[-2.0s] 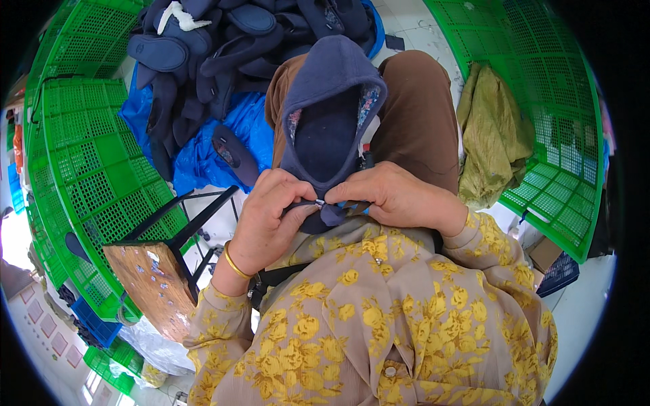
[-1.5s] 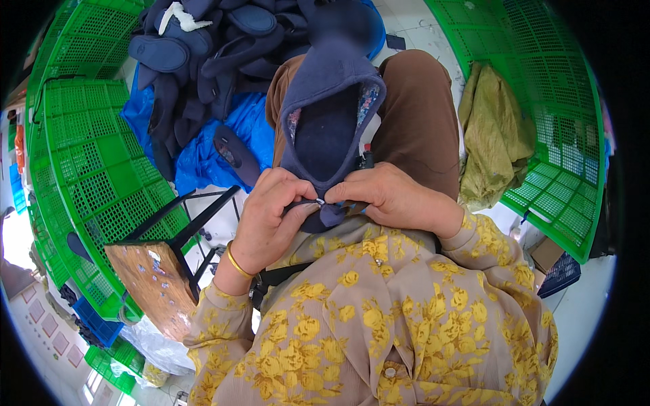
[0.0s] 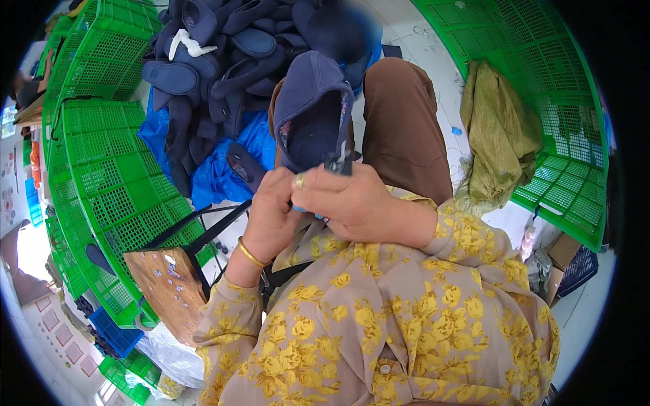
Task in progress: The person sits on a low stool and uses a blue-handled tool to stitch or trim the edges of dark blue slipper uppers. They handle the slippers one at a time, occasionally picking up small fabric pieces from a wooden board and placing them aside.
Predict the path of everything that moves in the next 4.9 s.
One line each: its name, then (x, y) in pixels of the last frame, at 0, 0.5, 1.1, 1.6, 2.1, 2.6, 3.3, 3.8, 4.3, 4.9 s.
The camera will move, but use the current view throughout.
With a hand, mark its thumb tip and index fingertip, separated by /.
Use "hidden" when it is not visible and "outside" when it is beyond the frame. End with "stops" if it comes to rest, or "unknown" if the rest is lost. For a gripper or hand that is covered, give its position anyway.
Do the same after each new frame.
black thread snips: (338, 167) (458, 93) (356, 194) (348, 197) (342, 191) (334, 194) (323, 197) (314, 199) (450, 47) (345, 200)
sewing needle with dark thread: hidden (405, 137) (325, 191) (327, 194) (317, 192) (313, 192) hidden hidden hidden (323, 195)
left hand: (308, 201)/(309, 189) (309, 207)/(309, 198) (310, 207)/(309, 199) (311, 207)/(308, 198) (308, 208)/(305, 200) (307, 206)/(305, 200) (305, 209)/(305, 203) (308, 209)/(307, 203) (311, 206)/(311, 200) (308, 205)/(306, 199)
right hand: (319, 196)/(309, 194) (436, 100)/(428, 90) (346, 199)/(336, 189) (352, 203)/(342, 196) (345, 191)/(324, 186) (340, 189)/(320, 187) (328, 191)/(314, 181) (324, 187)/(306, 189) (464, 48)/(434, 30) (354, 197)/(341, 195)

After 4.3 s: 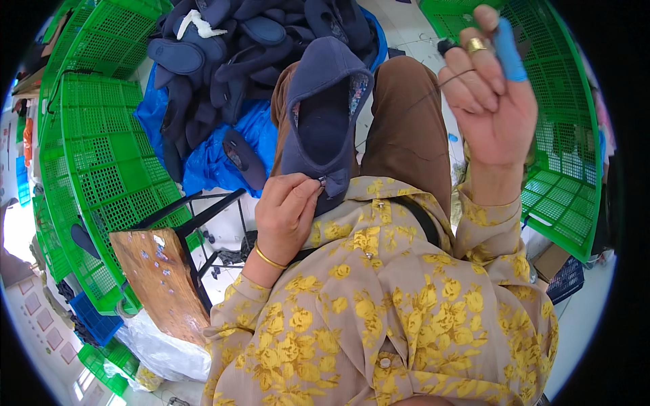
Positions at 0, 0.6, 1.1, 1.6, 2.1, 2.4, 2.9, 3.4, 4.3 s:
navy slipper with bow: (323, 124) (322, 121) (322, 121) (320, 122) (315, 121) (313, 121) (313, 119) (314, 117) (321, 109)
black thread snips: (469, 47) (349, 187) (339, 185) (336, 196) (332, 195) (333, 185) (332, 181) (329, 180) (309, 174)
sewing needle with dark thread: hidden (328, 180) (324, 179) (321, 180) (318, 180) (316, 180) (314, 178) (306, 177) hidden
right hand: (482, 49)/(458, 30) (358, 185)/(346, 181) (355, 183)/(343, 180) (352, 199)/(344, 183) (345, 196)/(334, 182) (338, 187)/(326, 178) (336, 185)/(326, 175) (331, 184)/(321, 165) (319, 180)/(308, 177)

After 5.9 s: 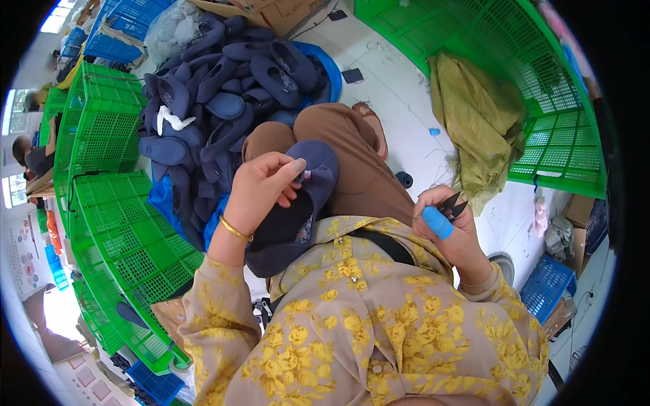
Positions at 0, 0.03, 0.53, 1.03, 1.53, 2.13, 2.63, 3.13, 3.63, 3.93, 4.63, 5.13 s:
navy slipper with bow: (295, 208) (293, 209) (300, 208) (304, 205) (312, 204) (317, 195) (312, 204) (311, 204) (311, 206) (310, 207) (306, 211) (309, 213)
black thread snips: (451, 207) (452, 208) (445, 193) (373, 190) (386, 174) (435, 168) (353, 193) (347, 191) (346, 188) (348, 187) (327, 176) (317, 174)
left hand: (294, 164)/(295, 166) (294, 162)/(294, 164) (294, 177)/(291, 170) (301, 163)/(301, 169) (300, 166)/(297, 171) (320, 182)/(309, 168) (307, 174)/(308, 168) (307, 173)/(307, 169) (308, 173)/(307, 164) (307, 174)/(306, 161) (309, 175)/(305, 161) (309, 182)/(306, 160)
right hand: (427, 213)/(421, 211) (428, 212)/(423, 211) (422, 195)/(423, 190) (341, 199)/(360, 201) (349, 183)/(378, 193) (425, 173)/(426, 162) (340, 198)/(337, 199) (341, 196)/(334, 193) (342, 195)/(327, 185) (343, 195)/(329, 185) (328, 193)/(322, 168) (330, 184)/(324, 172)

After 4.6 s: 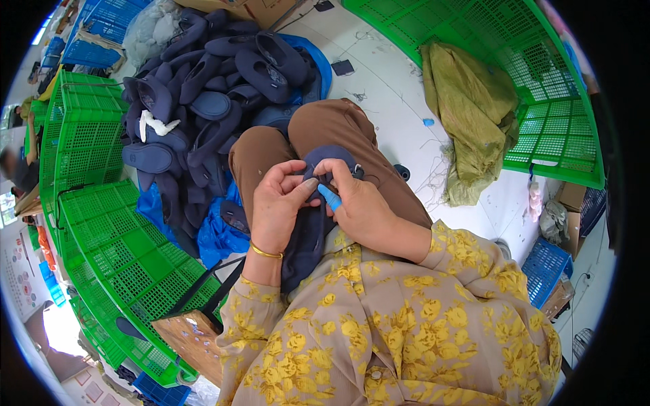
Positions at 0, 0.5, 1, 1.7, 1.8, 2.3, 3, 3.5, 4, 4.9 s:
navy slipper with bow: (310, 219) (314, 221) (322, 218) (329, 207) (330, 207) (317, 220) (321, 216) (326, 210) (326, 210) (324, 203)
black thread snips: (331, 181) (321, 179) (349, 148) (535, 223) (453, 267) (371, 199) (416, 139) (419, 149) (472, 244) (349, 192)
sewing needle with dark thread: hidden hidden (324, 154) hidden hidden hidden (391, 143) (392, 161) (372, 172) (329, 195)
left hand: (311, 181)/(306, 164) (312, 188)/(307, 164) (318, 183)/(316, 173) (320, 177)/(313, 180) (324, 181)/(316, 183) (318, 201)/(321, 197) (298, 193)/(303, 194) (320, 190)/(301, 197) (322, 188)/(311, 196) (326, 213)/(327, 216)
right hand: (333, 198)/(325, 172) (335, 189)/(329, 177) (331, 154)/(326, 150) (537, 273)/(489, 268) (475, 333)/(446, 335) (371, 210)/(341, 200) (395, 139)/(389, 146) (403, 148)/(399, 155) (516, 292)/(476, 296) (359, 198)/(338, 194)

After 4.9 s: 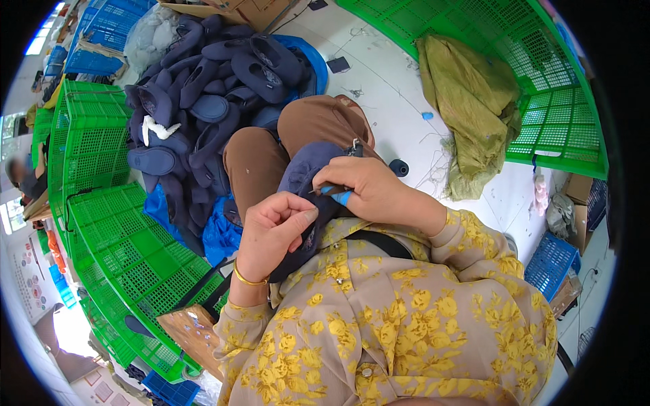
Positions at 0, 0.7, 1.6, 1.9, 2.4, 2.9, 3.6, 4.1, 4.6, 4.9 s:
navy slipper with bow: (307, 199) (311, 203) (306, 206) (301, 216) (303, 214) (292, 197) (137, 326) (137, 326) hidden hidden
black thread snips: (333, 188) (397, 120) (395, 137) (322, 183) (325, 176) (370, 161) (349, 121) (352, 109) (342, 91) (368, 80)
left hand: (309, 209)/(311, 211) (312, 199)/(310, 192) (302, 183)/(299, 183) (301, 184)/(300, 188) (295, 186)/(288, 179) (251, 222)/(248, 219) (137, 310)/(137, 303) (285, 253)/(290, 251) (317, 312)/(320, 309) (319, 306)/(322, 303)
right hand: (343, 193)/(321, 190) (378, 121)/(374, 123) (377, 155)/(374, 139) (344, 194)/(340, 184) (341, 189)/(336, 172) (355, 171)/(349, 159) (335, 126)/(331, 124) (341, 108)/(334, 102) (329, 94)/(326, 87) (352, 82)/(352, 72)

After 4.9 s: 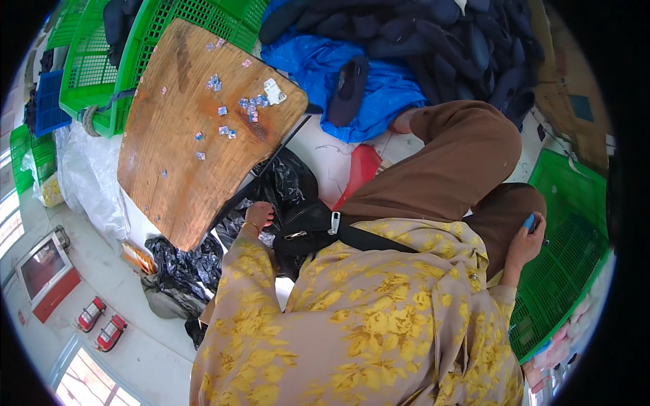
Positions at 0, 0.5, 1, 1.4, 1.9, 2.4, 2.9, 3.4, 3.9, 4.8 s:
black thread snips: (534, 225) (538, 243) (538, 249) (536, 252) (537, 251) (538, 247) (538, 247) (534, 259) (535, 260) (544, 251)
black plastic bag: (276, 191) (273, 214) (276, 219) (269, 224) (277, 220) (271, 217) (297, 206) (315, 207) (310, 204) (301, 198)
left hand: (269, 207)/(273, 208) (301, 209)/(298, 210) (270, 224)/(268, 227) (251, 215)/(248, 218) (304, 217)/(287, 214) (324, 191)/(321, 190) (308, 202)/(308, 201) (314, 201)/(313, 200) (316, 203)/(315, 202) (300, 211)/(299, 210)
right hand: (533, 214)/(537, 211) (536, 235)/(542, 230) (534, 243)/(541, 238) (535, 243)/(542, 238) (535, 246)/(542, 241) (536, 242)/(541, 234) (536, 242)/(541, 236) (533, 254)/(538, 246) (532, 260)/(539, 246) (541, 246)/(547, 237)

